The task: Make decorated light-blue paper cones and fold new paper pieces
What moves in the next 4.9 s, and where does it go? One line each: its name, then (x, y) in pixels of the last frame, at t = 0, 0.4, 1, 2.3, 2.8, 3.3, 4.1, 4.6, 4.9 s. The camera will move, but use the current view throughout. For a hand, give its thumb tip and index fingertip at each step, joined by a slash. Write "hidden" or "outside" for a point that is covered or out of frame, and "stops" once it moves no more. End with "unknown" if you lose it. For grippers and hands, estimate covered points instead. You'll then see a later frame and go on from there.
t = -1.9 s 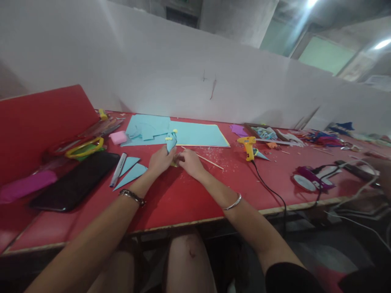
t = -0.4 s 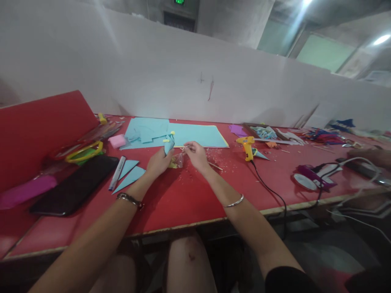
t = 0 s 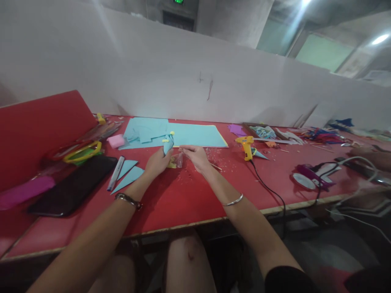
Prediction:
light-blue paper cone with yellow decorations: (169, 145) (169, 145) (170, 145) (170, 146) (170, 146) (173, 147) (177, 148) stops
left hand: (172, 150)/(170, 153) (172, 150)/(170, 152) (173, 150)/(171, 152) (173, 150)/(171, 153) (174, 151)/(171, 154) (176, 153)/(174, 153) (179, 155)/(178, 154) stops

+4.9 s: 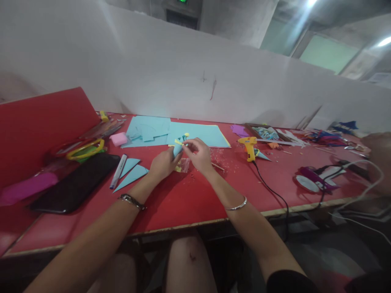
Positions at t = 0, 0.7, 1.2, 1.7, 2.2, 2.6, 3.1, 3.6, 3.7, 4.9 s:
light-blue paper cone with yellow decorations: (178, 146) (172, 143) stops
left hand: (182, 153)/(177, 153) (176, 149)/(173, 152) stops
right hand: (184, 146)/(183, 145) (189, 159)/(187, 164) (188, 161)/(183, 163) (182, 164)/(179, 163) (181, 164)/(178, 165) (180, 166)/(178, 167) (185, 152)/(186, 153) (189, 143)/(186, 143) (188, 143)/(186, 145) (193, 148)/(195, 151)

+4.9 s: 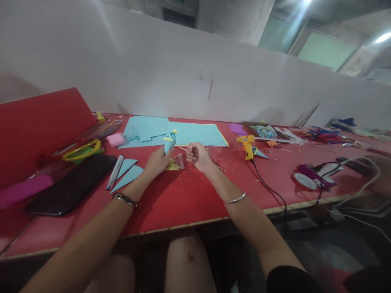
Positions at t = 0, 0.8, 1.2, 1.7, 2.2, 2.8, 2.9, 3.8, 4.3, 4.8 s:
light-blue paper cone with yellow decorations: (170, 143) (170, 143) (170, 143) (169, 141) (171, 142) (173, 143) (173, 143) (177, 147) stops
left hand: (173, 149)/(171, 153) (174, 149)/(172, 153) (173, 149)/(172, 153) (173, 146)/(171, 156) (175, 146)/(171, 158) (177, 148)/(174, 158) (177, 149)/(174, 158) (181, 152)/(181, 154) stops
right hand: (190, 148)/(193, 150) (185, 144)/(184, 146) (184, 145)/(181, 150) (184, 145)/(183, 146) (190, 140)/(188, 142) (187, 141)/(189, 141) (186, 141)/(187, 141) (182, 144)/(179, 143) stops

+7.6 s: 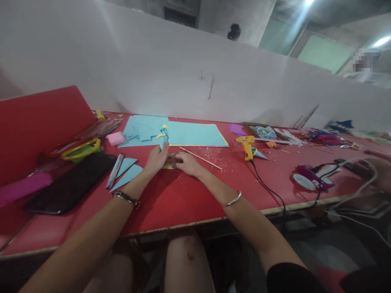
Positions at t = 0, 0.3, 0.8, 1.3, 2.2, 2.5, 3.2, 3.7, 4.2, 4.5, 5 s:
right hand: (175, 164)/(170, 164) (170, 169)/(170, 167) (175, 165)/(170, 165) (167, 170)/(165, 168) (168, 172)/(165, 171) (174, 167)/(170, 169) (177, 166)/(173, 170) (173, 166)/(171, 169) (171, 167)/(173, 169) (172, 168)/(172, 169) (175, 161)/(174, 163)

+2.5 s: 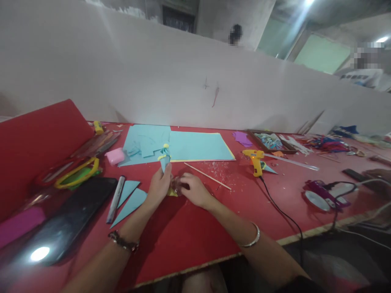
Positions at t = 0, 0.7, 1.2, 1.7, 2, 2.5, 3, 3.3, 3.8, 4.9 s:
right hand: (181, 188)/(177, 192) (184, 187)/(180, 192) (179, 187)/(178, 190) (178, 187)/(179, 191) (179, 189)/(179, 191) (182, 181)/(181, 184) (180, 185)/(180, 185) (178, 186)/(179, 188) (182, 178)/(181, 179) (189, 168)/(190, 169)

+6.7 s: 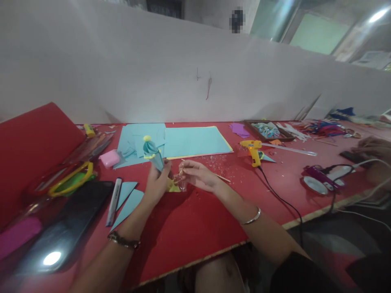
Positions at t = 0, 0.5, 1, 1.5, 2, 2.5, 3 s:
light-blue paper cone with yellow decorations: (155, 156) (163, 154) (162, 154) (159, 156) (169, 156) stops
left hand: (171, 163)/(168, 164) (177, 163)/(175, 168) (175, 163)/(175, 169) (172, 163)/(181, 162) (179, 165)/(180, 178) stops
right hand: (184, 172)/(182, 167) (183, 167)/(183, 162) (180, 170)/(178, 171) (181, 170)/(178, 169) (185, 163)/(187, 164) (188, 161)/(188, 163) (188, 161)/(187, 165)

